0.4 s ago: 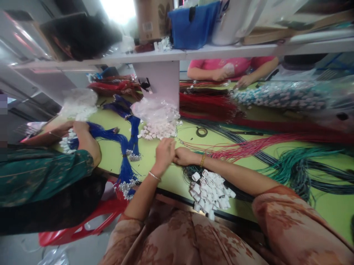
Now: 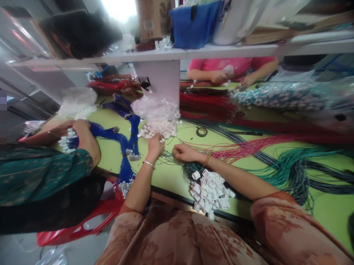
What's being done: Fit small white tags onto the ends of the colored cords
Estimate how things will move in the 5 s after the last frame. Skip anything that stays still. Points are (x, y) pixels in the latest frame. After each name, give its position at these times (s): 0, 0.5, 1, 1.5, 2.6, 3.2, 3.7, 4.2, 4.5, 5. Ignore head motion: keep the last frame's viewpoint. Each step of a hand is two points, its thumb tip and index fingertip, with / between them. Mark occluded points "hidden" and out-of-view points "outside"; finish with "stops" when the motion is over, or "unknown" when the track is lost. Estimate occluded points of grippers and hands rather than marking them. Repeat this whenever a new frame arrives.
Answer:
small white tag: (162, 140) (159, 138) (169, 142) (170, 144) (170, 146) (167, 145) (167, 143) (170, 144) (172, 144) (174, 146)
thin dark green cord: (172, 153) (167, 141) (173, 142) (174, 144) (176, 152) (174, 153) (176, 153) (177, 154) (178, 153) (179, 156)
left hand: (163, 141)/(163, 138) (163, 138)/(159, 137) (168, 139)/(169, 139) (171, 141)/(170, 142) (172, 143)/(172, 145) (167, 142)/(168, 141) (167, 141)/(167, 141) (169, 142)/(169, 141) (173, 143)/(172, 142) (175, 143)/(175, 142)
right hand: (177, 156)/(176, 157) (169, 143)/(170, 143) (176, 145)/(177, 145) (177, 146)/(177, 147) (177, 145)/(179, 147) (181, 146)/(181, 146) (172, 135)/(173, 136) (177, 143)/(178, 145) (177, 144)/(179, 147) (178, 144)/(180, 148)

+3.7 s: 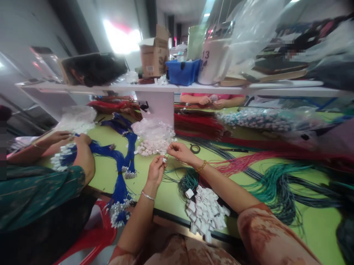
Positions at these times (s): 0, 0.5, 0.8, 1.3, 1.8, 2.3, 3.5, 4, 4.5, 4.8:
small white tag: (164, 160) (166, 161) (169, 161) (170, 163) (175, 167) (175, 167) (184, 166) hidden hidden hidden
thin dark green cord: (173, 169) (173, 170) (174, 170) (176, 173) (181, 168) (181, 169) (186, 176) hidden hidden hidden
left hand: (164, 158)/(164, 158) (166, 158)/(166, 158) (170, 160)/(169, 159) (171, 160)/(171, 159) (176, 164)/(177, 163) (177, 165)/(177, 164) (187, 163)/(186, 163) (202, 177)/(204, 173) (181, 176)/(182, 171) (145, 158)/(148, 154)
right hand: (169, 152)/(170, 153) (173, 160)/(174, 162) (173, 161)/(175, 163) (174, 161)/(176, 165) (183, 159)/(185, 160) (184, 163)/(186, 164) (188, 167)/(190, 169) (189, 160)/(190, 164) (170, 174)/(173, 179) (172, 177)/(173, 178)

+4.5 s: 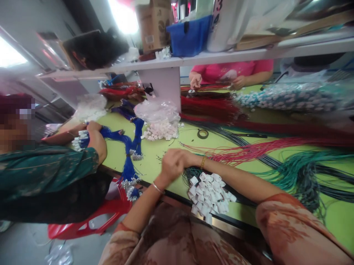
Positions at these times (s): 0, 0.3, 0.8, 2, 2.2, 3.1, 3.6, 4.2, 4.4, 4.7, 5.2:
small white tag: hidden hidden (150, 143) (176, 148) (175, 147) (167, 154) (170, 150) (176, 148) (180, 148) stops
thin dark green cord: hidden (172, 155) (176, 147) (179, 148) (179, 147) (174, 157) (176, 156) (181, 156) (183, 156) (188, 154) (186, 154)
left hand: (183, 159)/(185, 154) (151, 142)/(153, 139) (150, 144)/(149, 142) (177, 149)/(178, 145) (178, 150)/(178, 145) (168, 151)/(169, 151) (170, 148)/(170, 148) (177, 146)/(176, 146) (181, 145)/(180, 145) (183, 148)/(183, 148) (180, 147)/(180, 147)
right hand: (173, 157)/(176, 162) (176, 160)/(176, 161) (177, 146)/(178, 148) (180, 149)/(182, 154) (180, 150)/(182, 155) (175, 146)/(175, 147) (177, 148)/(178, 150) (180, 149)/(182, 152) (182, 148)/(185, 152) (188, 146)/(190, 147) (187, 144)/(187, 146)

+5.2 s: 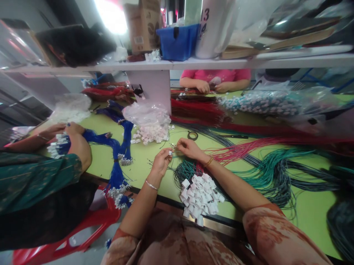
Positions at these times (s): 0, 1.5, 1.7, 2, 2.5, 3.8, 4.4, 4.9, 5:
small white tag: hidden hidden hidden hidden (151, 146) (163, 155) (156, 163) (160, 156) (161, 156)
thin dark green cord: hidden hidden hidden (163, 156) (165, 152) (167, 154) (164, 166) (166, 162) (167, 162)
left hand: (171, 150)/(171, 150) (208, 193)/(214, 179) (165, 154)/(168, 150) (133, 146)/(135, 145) (154, 146)/(152, 144) (166, 154)/(165, 154) (158, 160)/(158, 160) (160, 155)/(159, 155) (161, 154)/(160, 154)
right hand: (178, 147)/(178, 149) (166, 167)/(171, 165) (164, 165)/(167, 165) (166, 160)/(166, 160) (167, 153)/(168, 155) (168, 154)/(168, 157) (165, 155)/(165, 156) (167, 153)/(167, 155) (169, 154)/(169, 155)

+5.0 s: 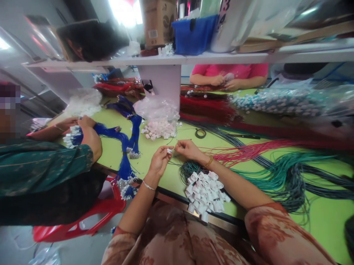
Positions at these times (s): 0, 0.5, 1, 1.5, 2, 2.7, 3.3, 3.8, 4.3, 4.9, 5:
small white tag: (169, 151) (174, 149) (177, 150) (180, 153) (179, 149) (179, 147) (181, 148) (184, 151) hidden hidden hidden
thin dark green cord: (175, 157) (180, 155) (182, 156) (186, 153) (185, 152) (185, 152) (185, 156) hidden hidden hidden hidden
left hand: (169, 149)/(168, 149) (174, 148)/(172, 147) (178, 148)/(177, 149) (182, 151)/(181, 151) (181, 148)/(180, 148) (180, 144)/(179, 144) (182, 145)/(182, 146) (189, 153)/(189, 150) (179, 156)/(180, 152) (157, 140)/(155, 138) (160, 140)/(158, 138)
right hand: (176, 149)/(177, 151) (179, 147)/(179, 149) (179, 151)/(181, 154) (188, 147)/(189, 149) (188, 142)/(187, 144) (185, 144)/(185, 146) (185, 150)/(186, 151) (184, 147)/(186, 150) unknown

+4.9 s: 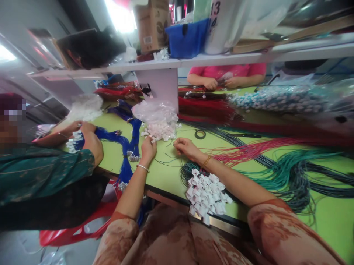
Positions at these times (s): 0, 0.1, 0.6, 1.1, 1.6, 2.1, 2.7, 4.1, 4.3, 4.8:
small white tag: (153, 141) (157, 141) (172, 148) (171, 148) (173, 151) (164, 160) (169, 151) (175, 151) stops
thin dark green cord: (173, 144) (173, 144) (176, 145) (175, 148) (176, 153) (171, 162) (175, 158) (181, 157) stops
left hand: (156, 142)/(155, 141) (160, 143)/(158, 141) (172, 149)/(174, 143) (172, 148)/(171, 147) (174, 149)/(172, 149) (165, 159)/(164, 158) (169, 151)/(168, 149) (176, 150)/(176, 149) stops
right hand: (174, 146)/(176, 146) (174, 147)/(176, 146) (177, 149)/(178, 150) (177, 151)/(177, 151) (177, 153)/(178, 155) (170, 155)/(171, 156) (175, 150)/(177, 152) (180, 146)/(180, 150) (182, 145)/(183, 145) (184, 147)/(185, 148)

